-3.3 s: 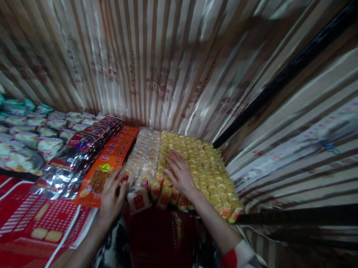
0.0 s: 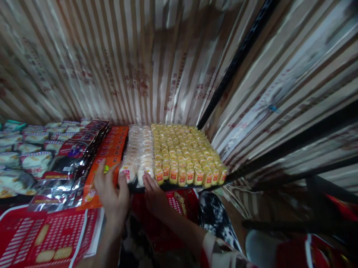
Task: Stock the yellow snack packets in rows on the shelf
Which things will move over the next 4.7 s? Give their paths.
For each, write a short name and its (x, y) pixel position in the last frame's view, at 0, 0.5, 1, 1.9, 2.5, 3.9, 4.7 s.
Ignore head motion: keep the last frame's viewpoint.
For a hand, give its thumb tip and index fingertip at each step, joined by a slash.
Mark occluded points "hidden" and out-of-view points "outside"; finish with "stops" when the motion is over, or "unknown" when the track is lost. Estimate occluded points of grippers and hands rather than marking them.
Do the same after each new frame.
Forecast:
right hand: (147, 193)/(143, 177) (150, 190)/(144, 176) (149, 192)/(142, 176) (168, 200)/(157, 191) (161, 197)/(155, 181) (181, 199)/(176, 183) (186, 193)/(180, 179)

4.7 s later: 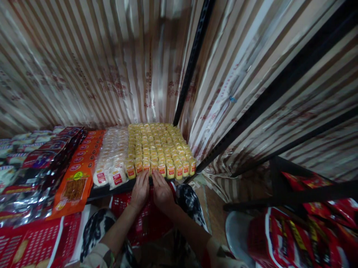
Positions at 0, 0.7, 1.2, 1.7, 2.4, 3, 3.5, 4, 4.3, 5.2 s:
left hand: (147, 181)/(150, 171) (152, 182)/(156, 172) (156, 184)/(159, 174) (158, 183)/(159, 173) (162, 181)/(166, 171) (182, 186)/(187, 178) (184, 184)/(188, 174) (185, 181)/(189, 173) (186, 181)/(190, 171) (181, 182)/(186, 173)
right hand: (156, 187)/(151, 174) (161, 186)/(158, 173) (168, 188)/(166, 173) (170, 186)/(165, 172) (177, 186)/(173, 169) (189, 184)/(192, 169) (188, 178)/(190, 164) stops

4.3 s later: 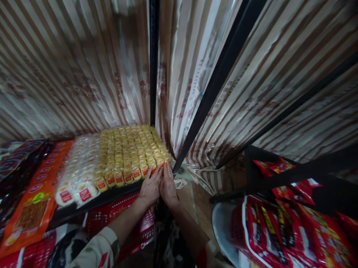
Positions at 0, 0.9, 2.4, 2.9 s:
left hand: (162, 184)/(166, 173) (157, 186)/(162, 175) (73, 209)/(68, 202) (78, 199)/(75, 190)
right hand: (163, 179)/(165, 164) (163, 178)/(162, 164) (110, 209)/(101, 202) (92, 211)/(85, 200)

